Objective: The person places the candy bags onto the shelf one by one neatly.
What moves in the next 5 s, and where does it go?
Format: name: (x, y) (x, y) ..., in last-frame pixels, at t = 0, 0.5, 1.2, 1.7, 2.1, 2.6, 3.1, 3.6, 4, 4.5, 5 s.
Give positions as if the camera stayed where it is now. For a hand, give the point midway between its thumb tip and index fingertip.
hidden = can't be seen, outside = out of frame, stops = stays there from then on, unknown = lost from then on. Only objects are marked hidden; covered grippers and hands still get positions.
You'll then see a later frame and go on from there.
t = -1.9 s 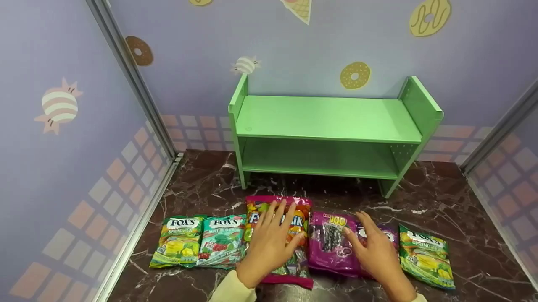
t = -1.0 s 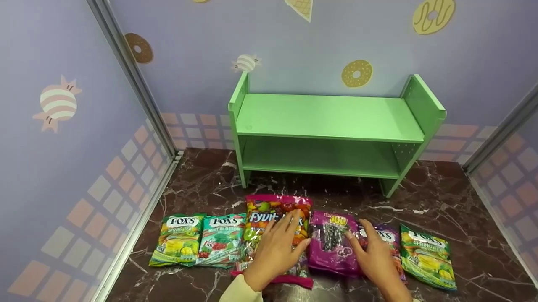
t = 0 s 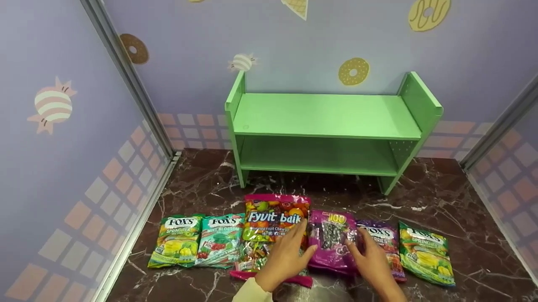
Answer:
stack of purple Lot 100 candy bags: (333, 242) (333, 242) (333, 239) (334, 240) (333, 239) (333, 239) (332, 239) (332, 238) (333, 238) (331, 234) (329, 226)
left hand: (308, 227) (312, 229) (317, 231) (319, 232) (319, 235) (318, 237) (320, 236) (321, 236) (321, 233) (318, 228) (315, 221)
right hand: (348, 230) (348, 232) (345, 234) (345, 235) (343, 235) (341, 234) (343, 231) (344, 232) (345, 230) (342, 226) (339, 218)

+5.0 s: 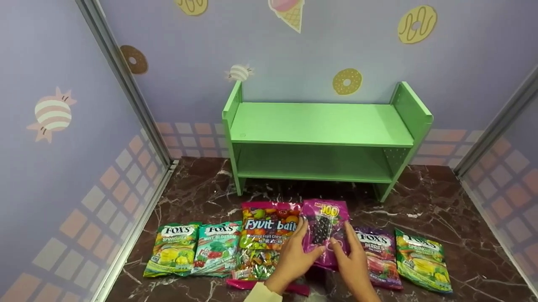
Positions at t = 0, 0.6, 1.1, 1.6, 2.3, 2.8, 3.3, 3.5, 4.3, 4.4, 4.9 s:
stack of purple Lot 100 candy bags: (325, 232) (324, 227) (323, 221) (321, 214) (320, 206) (319, 198) (317, 192) (317, 191) (318, 181) (317, 180) (316, 174)
left hand: (312, 228) (310, 223) (309, 216) (308, 210) (306, 203) (305, 196) unknown
right hand: (335, 225) (334, 220) (334, 214) (333, 208) (332, 199) (331, 193) (330, 186) (329, 184) (327, 174) (327, 173) (324, 168)

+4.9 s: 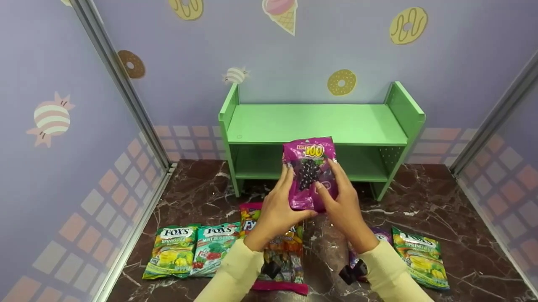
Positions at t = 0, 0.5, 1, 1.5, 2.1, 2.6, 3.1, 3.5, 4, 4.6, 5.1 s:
stack of purple Lot 100 candy bags: (311, 174) (310, 170) (309, 166) (310, 160) (312, 150) (311, 143) (312, 138) (312, 136) (315, 133) (317, 129) (320, 127)
right hand: (319, 168) (318, 164) (316, 160) (318, 152) (320, 141) (321, 132) (324, 127) (325, 125) (323, 124) (324, 129) (325, 133)

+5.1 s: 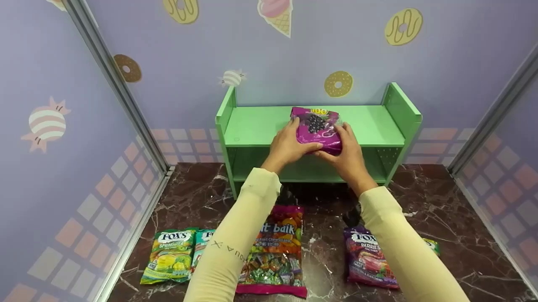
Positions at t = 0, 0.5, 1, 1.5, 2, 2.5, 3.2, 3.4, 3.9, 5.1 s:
stack of purple Lot 100 candy bags: (317, 129) (319, 127) (319, 125) (319, 123) (323, 121) (326, 118) stops
left hand: (305, 126) (308, 124) (303, 124) (290, 131) (291, 147) (290, 160) unknown

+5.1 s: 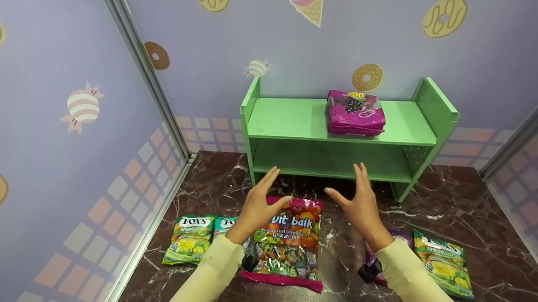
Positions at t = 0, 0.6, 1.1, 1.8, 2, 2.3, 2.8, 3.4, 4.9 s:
left hand: (282, 179) (273, 188) (267, 192) (259, 204) (258, 205) (256, 208) (254, 215) (256, 221) (264, 221)
right hand: (337, 172) (332, 184) (327, 194) (322, 207) (321, 209) (321, 214) (316, 222) (313, 227) (303, 223)

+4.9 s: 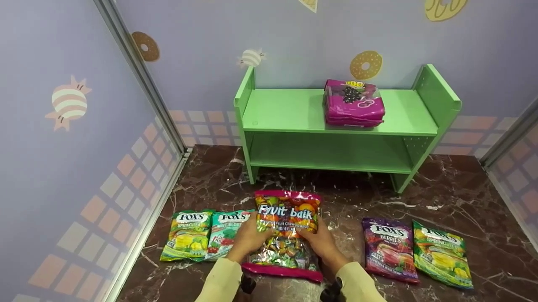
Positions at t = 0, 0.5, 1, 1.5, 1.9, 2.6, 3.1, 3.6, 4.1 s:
large pink Fruit baik candy bag: (285, 233) (285, 233) (285, 232) (286, 230) (286, 227) (288, 223) (289, 221) (289, 215) (289, 210)
left hand: (262, 215) (262, 215) (264, 213) (265, 211) (265, 209) (263, 206) (263, 204) (263, 199) (264, 195)
right hand: (302, 216) (302, 215) (302, 214) (303, 212) (301, 210) (302, 205) (306, 203) (305, 197) (306, 193)

